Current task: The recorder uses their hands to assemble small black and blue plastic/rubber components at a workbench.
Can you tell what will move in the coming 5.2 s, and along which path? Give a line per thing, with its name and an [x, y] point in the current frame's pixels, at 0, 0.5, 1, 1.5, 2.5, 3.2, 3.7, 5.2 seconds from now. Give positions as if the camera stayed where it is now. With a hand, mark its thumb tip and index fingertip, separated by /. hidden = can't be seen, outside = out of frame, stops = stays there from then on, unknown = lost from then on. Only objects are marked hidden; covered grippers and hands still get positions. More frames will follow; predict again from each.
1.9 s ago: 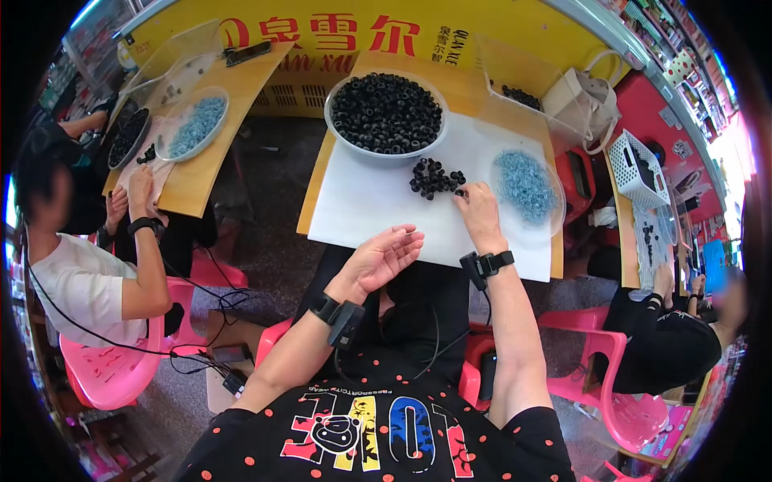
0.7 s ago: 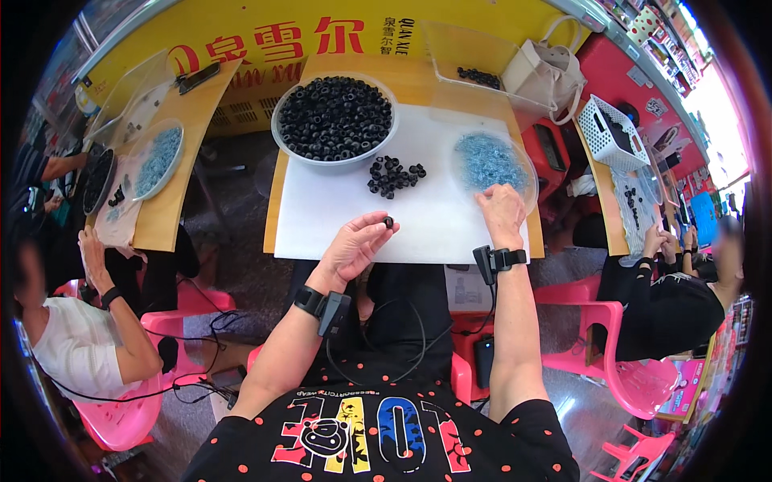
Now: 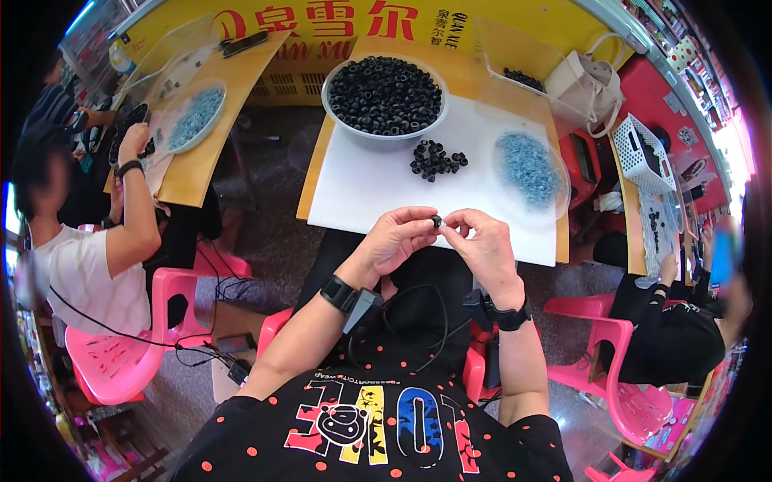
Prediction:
black plastic ring: [435, 222] [428, 227] [422, 216] [414, 213] [429, 224] [423, 234] [425, 250] [413, 262]
left hand: [426, 223]/[433, 212] [419, 227]/[430, 219] [414, 217]/[421, 210] [405, 215]/[411, 208] [421, 223]/[424, 217] [413, 231]/[421, 227] [415, 246]/[418, 242] [405, 259]/[406, 250]
right hand: [448, 231]/[450, 223] [435, 236]/[444, 232] [473, 151]/[470, 146] [465, 155]/[466, 154] [440, 231]/[438, 219] [429, 245]/[432, 234] [422, 261]/[421, 239] [412, 273]/[406, 251]

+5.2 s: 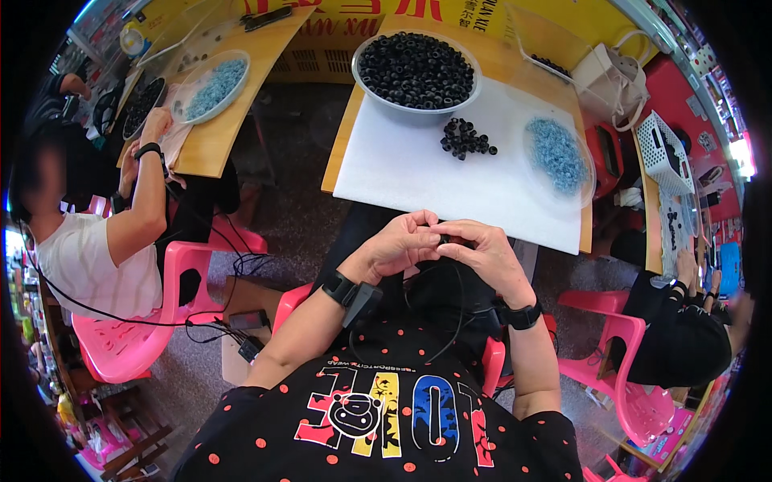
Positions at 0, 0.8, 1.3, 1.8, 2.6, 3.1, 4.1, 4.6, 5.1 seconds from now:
black plastic ring: [443, 240] [444, 218] [443, 220] [444, 222] [437, 228] [441, 242] [465, 206] hidden hidden
black plastic ring: [492, 151] [492, 151] [492, 151] [492, 151] [492, 151] [492, 151] [492, 151] [492, 151] [473, 178]
left hand: [435, 236]/[436, 227] [434, 214]/[435, 209] [432, 219]/[438, 209] [433, 223]/[441, 213] [426, 223]/[434, 218] [435, 239]/[437, 227] [430, 213]/[448, 216] [429, 211]/[442, 213] [447, 184]/[453, 177]
right hand: [442, 250]/[437, 227] [445, 228]/[451, 202] [443, 232]/[455, 227] [443, 232]/[452, 240] [438, 243]/[446, 235] [440, 255]/[435, 231] [466, 213]/[461, 194] [498, 155]/[503, 140] [479, 181]/[472, 176]

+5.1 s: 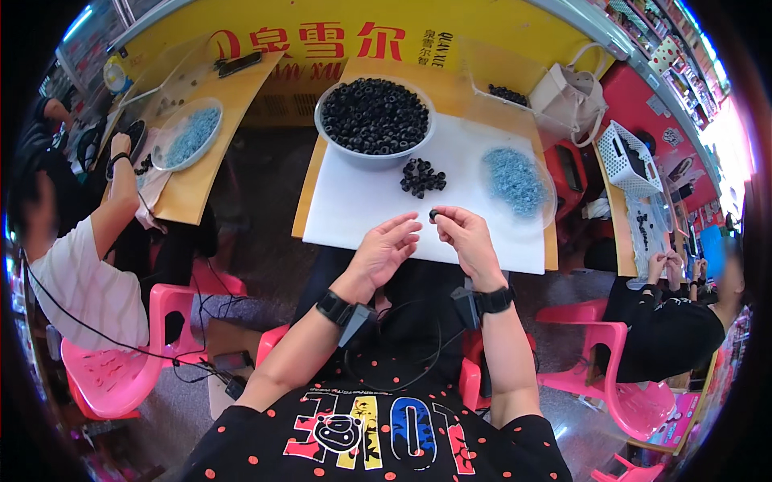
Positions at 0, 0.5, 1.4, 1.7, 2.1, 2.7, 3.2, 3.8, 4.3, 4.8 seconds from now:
black plastic ring: [433, 214] [421, 228] [394, 211] [395, 212] [395, 213] [397, 215] [397, 216] [430, 218] [424, 229] [410, 239]
small translucent blue insert: hidden hidden hidden hidden hidden hidden hidden [512, 188] [442, 225] [417, 242]
left hand: [408, 222]/[415, 215] [411, 227]/[417, 223] [384, 212]/[391, 203] [385, 214]/[392, 205] [384, 215]/[392, 206] [387, 217]/[394, 208] [385, 218]/[393, 209] [422, 214]/[432, 211] [415, 228]/[423, 219] [403, 241]/[410, 230]
right hand: [439, 217]/[433, 212] [442, 228]/[442, 228] [514, 209]/[515, 207] [509, 218]/[509, 213] [508, 212]/[507, 208] [511, 208]/[511, 204] [505, 214]/[503, 208] [515, 195]/[510, 188] [450, 228]/[447, 221] [423, 249]/[423, 241]

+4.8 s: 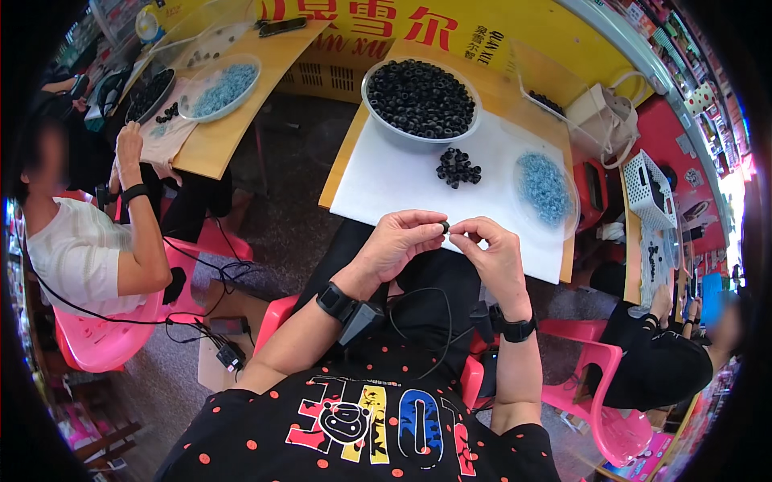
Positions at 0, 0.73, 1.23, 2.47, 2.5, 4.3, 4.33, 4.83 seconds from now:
black plastic ring: [444, 227] [433, 231] [424, 220] [423, 220] [424, 220] [432, 223] stops
left hand: [435, 227]/[443, 218] [426, 228]/[435, 226] [415, 220]/[422, 217] [414, 219]/[421, 220] [415, 220]/[422, 221] [423, 221]/[432, 214] stops
right hand: [455, 238]/[456, 230] [438, 231]/[436, 222] [483, 200]/[484, 194] [485, 197]/[489, 189] [488, 195]/[491, 187] [435, 234]/[441, 227] stops

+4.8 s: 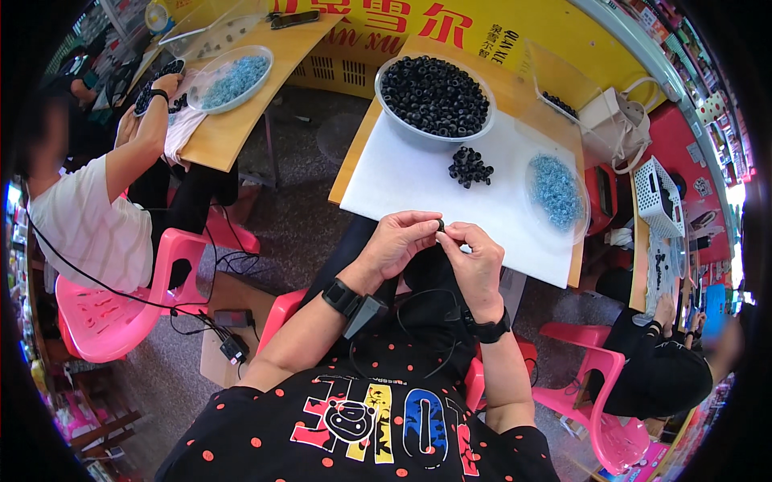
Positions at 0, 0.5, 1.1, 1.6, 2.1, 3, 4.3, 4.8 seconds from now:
black plastic ring: [440, 225] [445, 239] [439, 243] [442, 238] [441, 248] [443, 230] [448, 258] hidden
left hand: [431, 224]/[438, 217] [436, 233]/[445, 219] [432, 238]/[448, 221] [433, 234]/[444, 223] [432, 244]/[446, 228] [432, 231]/[439, 223] [441, 252]/[454, 240] [431, 221]/[452, 226]
right hand: [443, 236]/[451, 231] [440, 248]/[441, 227] [434, 251]/[434, 231] [437, 249]/[436, 228] [433, 260]/[435, 239] [444, 240]/[452, 238] [444, 264]/[441, 246] [526, 178]/[521, 165]

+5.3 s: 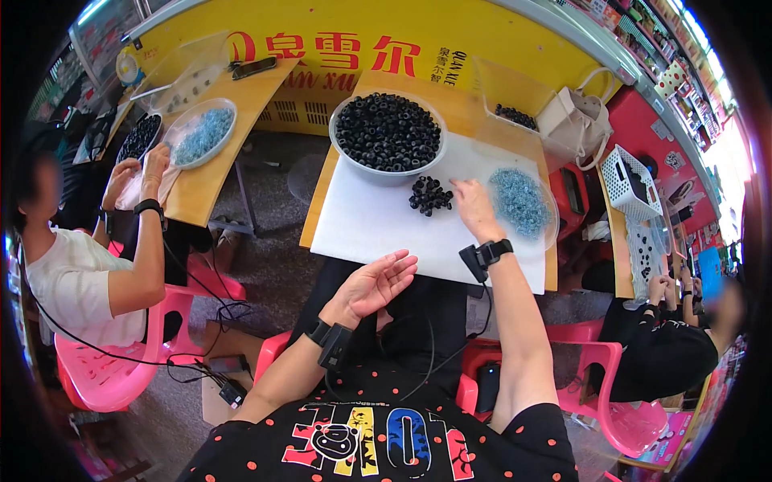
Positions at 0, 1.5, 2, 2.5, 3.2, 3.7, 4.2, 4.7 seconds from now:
black plastic ring: [449, 194] [401, 235] [405, 233] [424, 251] [414, 253] [405, 247] [397, 241] [406, 248]
small translucent blue insert: hidden hidden [502, 228] [433, 247] hidden hidden hidden hidden
tiny black insert: hidden hidden hidden hidden hidden hidden [430, 229] [416, 246]
left hand: [391, 257]/[405, 253] [395, 234]/[399, 228] [400, 235]/[405, 226] [416, 255]/[422, 243] [407, 256]/[412, 244] [396, 251]/[401, 240] [387, 246]/[391, 237] [394, 247]/[400, 241]
right hand: [455, 194]/[452, 182] [512, 237]/[513, 231] [509, 234]/[507, 231] [441, 249]/[442, 238] [422, 260]/[420, 248] [456, 209]/[457, 201] [440, 231]/[437, 222] [422, 252]/[420, 241]

